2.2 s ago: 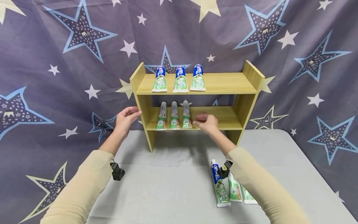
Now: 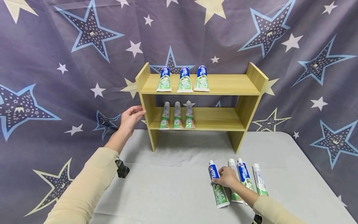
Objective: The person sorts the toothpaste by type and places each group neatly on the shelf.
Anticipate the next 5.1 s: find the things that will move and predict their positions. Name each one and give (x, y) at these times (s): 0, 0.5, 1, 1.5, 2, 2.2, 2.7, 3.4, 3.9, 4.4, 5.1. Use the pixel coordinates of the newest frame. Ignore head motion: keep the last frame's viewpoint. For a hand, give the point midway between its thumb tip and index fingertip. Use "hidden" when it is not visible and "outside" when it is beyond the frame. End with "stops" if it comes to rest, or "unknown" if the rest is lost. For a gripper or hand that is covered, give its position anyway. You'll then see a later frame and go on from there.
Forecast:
blue and green Crest toothpaste tube: (218, 184) (217, 186) (213, 189) (214, 183) (217, 176) (218, 173) (222, 161) (231, 135) (232, 112) (229, 87) (223, 80)
right hand: (212, 177) (212, 182) (208, 184) (208, 178) (210, 170) (212, 166) (216, 154) (225, 128) (225, 105) (226, 83) (221, 76)

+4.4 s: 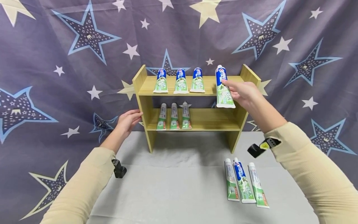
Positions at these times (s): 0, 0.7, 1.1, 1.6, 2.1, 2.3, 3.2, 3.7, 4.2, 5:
blue and green Crest toothpaste tube: (224, 88) (218, 81) stops
right hand: (220, 84) (216, 78) (214, 78) (215, 75) (224, 84) (229, 94) (235, 151) (231, 168) (228, 173) (225, 175)

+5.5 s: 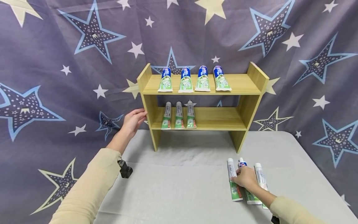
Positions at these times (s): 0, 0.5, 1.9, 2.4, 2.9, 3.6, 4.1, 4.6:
slim white and green toothpaste tube: (234, 180) (231, 180) (221, 175) (220, 167) (218, 151) (210, 133) (206, 122) (203, 118)
right hand: (230, 177) (227, 177) (217, 171) (215, 162) (213, 146) (206, 129) (204, 119) (200, 115)

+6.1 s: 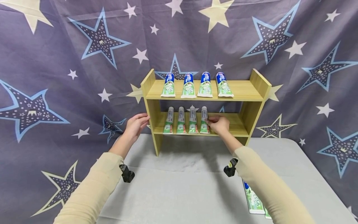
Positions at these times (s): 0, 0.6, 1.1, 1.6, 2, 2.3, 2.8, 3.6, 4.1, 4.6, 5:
blue and green Crest toothpaste tube: (251, 195) (251, 195) (251, 195) (251, 195) (248, 188) (246, 189) (245, 189) (246, 185) (244, 182) (240, 175) (240, 171)
right hand: (204, 120) (221, 136) (235, 162) (244, 175) (245, 178) (243, 179) (242, 181) (243, 179) (242, 175) (239, 169) (239, 165)

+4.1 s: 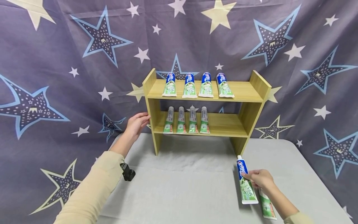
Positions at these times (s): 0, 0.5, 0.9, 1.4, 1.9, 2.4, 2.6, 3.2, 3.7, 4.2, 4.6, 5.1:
blue and green Crest toothpaste tube: (246, 180) (242, 175) (242, 170) (245, 164) (247, 156) (249, 144) (251, 138) (254, 119) (249, 102) (245, 85) (242, 82) (241, 87)
right hand: (241, 174) (238, 169) (238, 164) (240, 158) (241, 150) (245, 136) (246, 130) (248, 112) (245, 94) (241, 77) (238, 74) (237, 80)

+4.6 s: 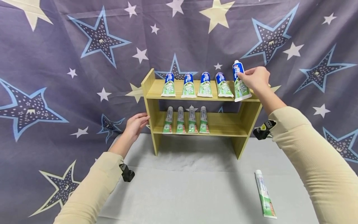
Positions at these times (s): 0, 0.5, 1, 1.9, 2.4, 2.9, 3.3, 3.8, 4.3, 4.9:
right hand: (237, 74) (236, 79) (235, 76) (241, 88) (245, 120) (243, 149) (248, 166) (256, 179) (256, 186) (253, 186)

